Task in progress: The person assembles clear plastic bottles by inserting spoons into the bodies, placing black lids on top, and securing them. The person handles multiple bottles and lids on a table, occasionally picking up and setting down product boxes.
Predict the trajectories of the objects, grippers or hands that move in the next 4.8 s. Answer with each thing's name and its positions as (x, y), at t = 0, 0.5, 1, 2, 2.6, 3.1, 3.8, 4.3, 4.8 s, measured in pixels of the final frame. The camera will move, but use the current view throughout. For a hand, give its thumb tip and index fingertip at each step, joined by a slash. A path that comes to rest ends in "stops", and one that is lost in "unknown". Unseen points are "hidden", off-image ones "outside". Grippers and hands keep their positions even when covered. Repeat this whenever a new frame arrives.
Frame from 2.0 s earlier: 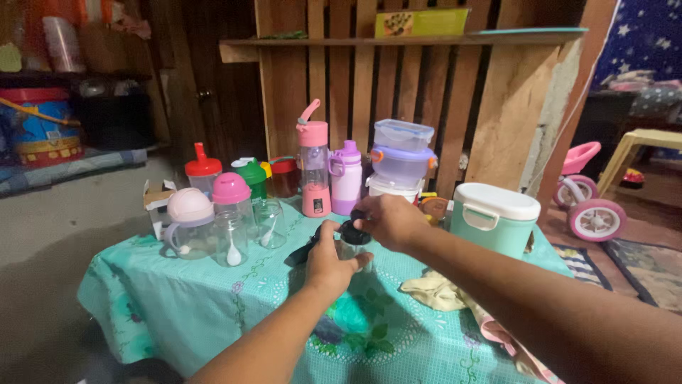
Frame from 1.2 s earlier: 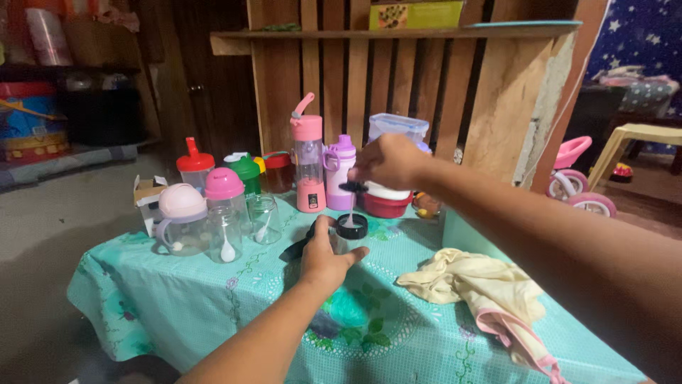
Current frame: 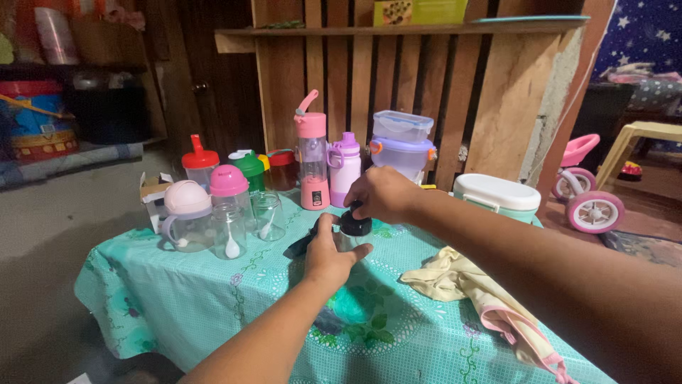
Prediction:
left hand: (369, 248)/(338, 225) (371, 250)/(339, 226) (368, 249)/(338, 226) (368, 249)/(336, 228) (368, 251)/(336, 229) (369, 252)/(335, 228) (363, 253)/(346, 239) (358, 255)/(340, 233) (342, 251)/(337, 219)
right hand: (360, 217)/(349, 202) (360, 217)/(350, 209) (357, 221)/(348, 207) (359, 204)/(353, 191) (356, 223)/(351, 207) (356, 221)/(348, 204) (336, 243)/(332, 218) (335, 233)/(347, 216) (346, 243)/(368, 221)

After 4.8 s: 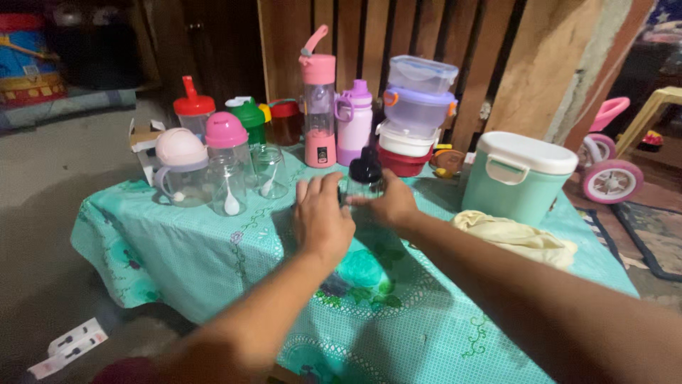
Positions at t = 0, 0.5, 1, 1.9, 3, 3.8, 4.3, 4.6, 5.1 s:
clear jar with black collar: (363, 193) (342, 184) (316, 163) stops
black knob cap with spoon: (367, 160) (347, 158) (326, 137) stops
clear jar: (270, 173) (270, 173) (270, 173) (270, 173) (250, 176) (292, 153) (320, 191) (325, 198) (323, 199)
black screw ring: hidden (312, 200) (310, 205) (309, 196) (325, 195) (345, 190) (348, 199) (347, 211) (347, 211)
black knob cap: hidden (309, 192) (310, 196) (310, 190) (324, 190) (346, 184) (347, 192) (347, 202) (347, 202)
small white spoon: (267, 185) (267, 185) hidden hidden hidden hidden (317, 200) (322, 209) (322, 209)
black lid with knob: hidden hidden hidden (285, 203) (270, 197) stops
left hand: (345, 210)/(340, 176) (320, 220)/(317, 195) (331, 221)/(287, 174) (306, 216)/(272, 189) (288, 188)/(234, 177) (301, 141)/(289, 125) (329, 211)/(298, 166) (336, 226)/(296, 186) (332, 220)/(306, 201)
right hand: (350, 202)/(372, 179) (338, 197)/(363, 172) (347, 202)/(365, 183) (320, 216)/(317, 195) (330, 214)/(336, 203) (348, 209)/(360, 197) (349, 212)/(364, 197) (378, 206)/(382, 186) (323, 170)/(319, 170)

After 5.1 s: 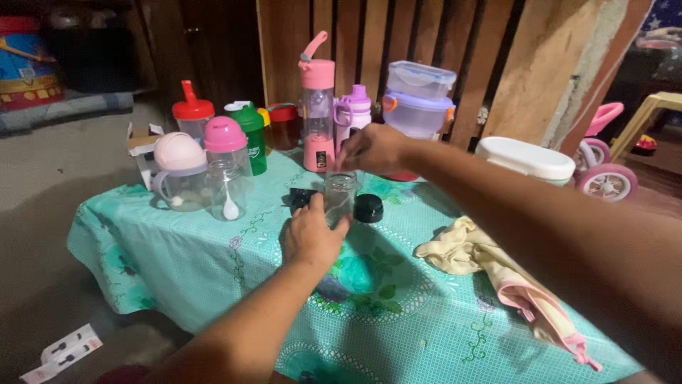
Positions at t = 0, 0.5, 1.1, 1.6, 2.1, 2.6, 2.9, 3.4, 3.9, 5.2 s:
clear jar: (340, 198) (344, 203) (337, 203) (319, 191) (318, 186) (323, 178) stops
black screw ring: (369, 210) (369, 210) (369, 210) (369, 210) (362, 210) (363, 207) (358, 208) (358, 213) stops
black knob cap: (369, 202) (369, 202) (369, 202) (369, 202) (364, 202) (362, 206) (357, 208) (356, 211) (340, 199) (341, 202)
left hand: (348, 219)/(322, 200) (351, 219)/(322, 195) (345, 223)/(322, 200) (332, 213)/(300, 199) (326, 206)/(294, 201) (347, 197)/(348, 215) (350, 212)/(341, 205) (350, 219)/(344, 212) (338, 207)/(331, 208) (342, 216)/(334, 206)
right hand: (341, 170)/(335, 170) (343, 201)/(345, 197) (342, 194)/(348, 190) (365, 124)/(370, 130) (359, 200)/(384, 197) (349, 218)/(371, 197) (348, 228)/(359, 196) (350, 234)/(359, 192) (364, 205)/(359, 194) (357, 213)/(361, 209)

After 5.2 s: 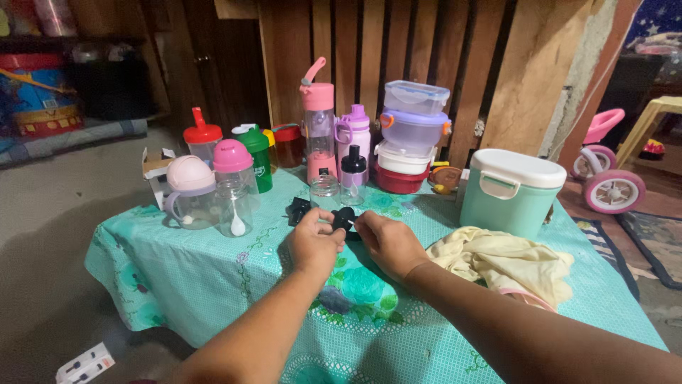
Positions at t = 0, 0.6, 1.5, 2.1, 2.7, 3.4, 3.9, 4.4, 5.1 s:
clear jar: (324, 194) (324, 194) (324, 194) (324, 194) (324, 194) (325, 194) (325, 200) (325, 207) (325, 209)
black screw ring: (354, 235) (355, 230) (354, 215) (354, 216) (357, 216) (334, 172) (325, 179) stops
small white spoon: (353, 223) (353, 223) (359, 230) (358, 234) (366, 240) (385, 220) stops
left hand: (344, 232)/(336, 222) (345, 227)/(340, 209) (346, 235)/(350, 217) (347, 241)/(351, 222) (340, 226)/(341, 214) (338, 192)/(307, 162) (339, 190)/(322, 176) (338, 192)/(326, 177) (330, 199)/(326, 185)
right hand: (359, 229)/(362, 225) (357, 224)/(362, 225) (360, 230)/(363, 235) (359, 234)/(362, 239) (355, 210)/(357, 215) (344, 158)/(339, 164) (336, 164)/(330, 176) (337, 172)/(326, 176) (326, 191)/(322, 176)

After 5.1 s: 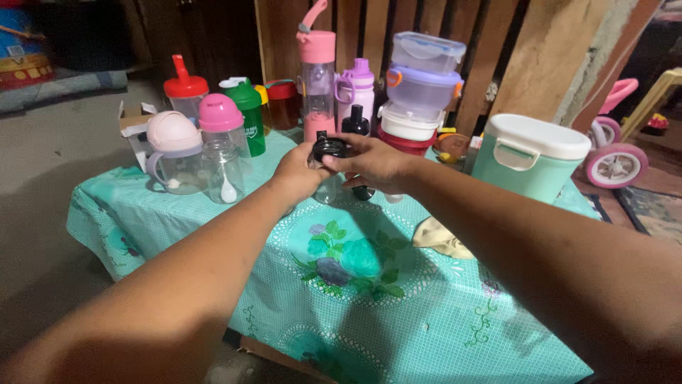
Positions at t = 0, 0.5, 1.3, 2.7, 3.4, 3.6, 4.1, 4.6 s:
black knob cap: (363, 191) (363, 191) (363, 191) (363, 191) (363, 191) (377, 188) (369, 69) (331, 134)
small white spoon: (392, 196) (392, 196) (392, 196) (392, 196) (392, 196) (397, 200) (347, 130) hidden
left hand: (335, 170)/(332, 153) (329, 173)/(314, 145) (332, 174)/(312, 144) (350, 179)/(326, 159) (353, 174)/(323, 162) (354, 173)/(321, 160) stops
right hand: (332, 160)/(329, 144) (326, 166)/(355, 143) (326, 166)/(338, 145) (320, 165)/(341, 141) (358, 166)/(357, 162) (369, 190)/(368, 185) (343, 82)/(360, 58) (336, 142)/(323, 122)

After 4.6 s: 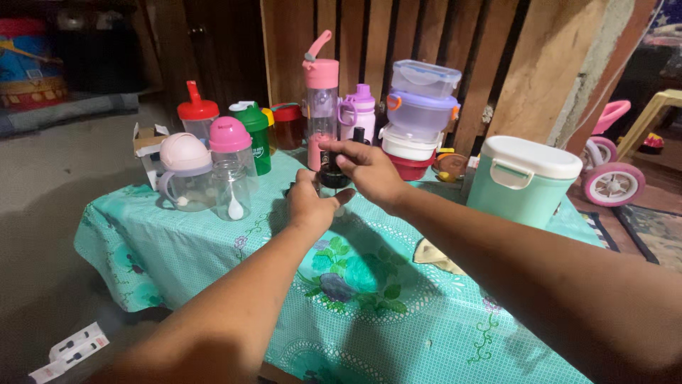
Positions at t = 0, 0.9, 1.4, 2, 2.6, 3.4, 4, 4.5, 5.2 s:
left hand: (350, 191)/(320, 178) (355, 195)/(325, 178) (352, 191)/(317, 166) (352, 191)/(322, 165) (350, 189)/(320, 165) (350, 193)/(313, 166) (353, 193)/(319, 172) (353, 191)/(320, 170) (347, 204)/(317, 176)
right hand: (334, 164)/(321, 146) (344, 171)/(334, 153) (345, 165)/(333, 149) (344, 166)/(330, 151) (342, 164)/(340, 161) (336, 164)/(339, 155) (334, 159)/(338, 151) (336, 164)/(339, 156) (342, 207)/(360, 181)

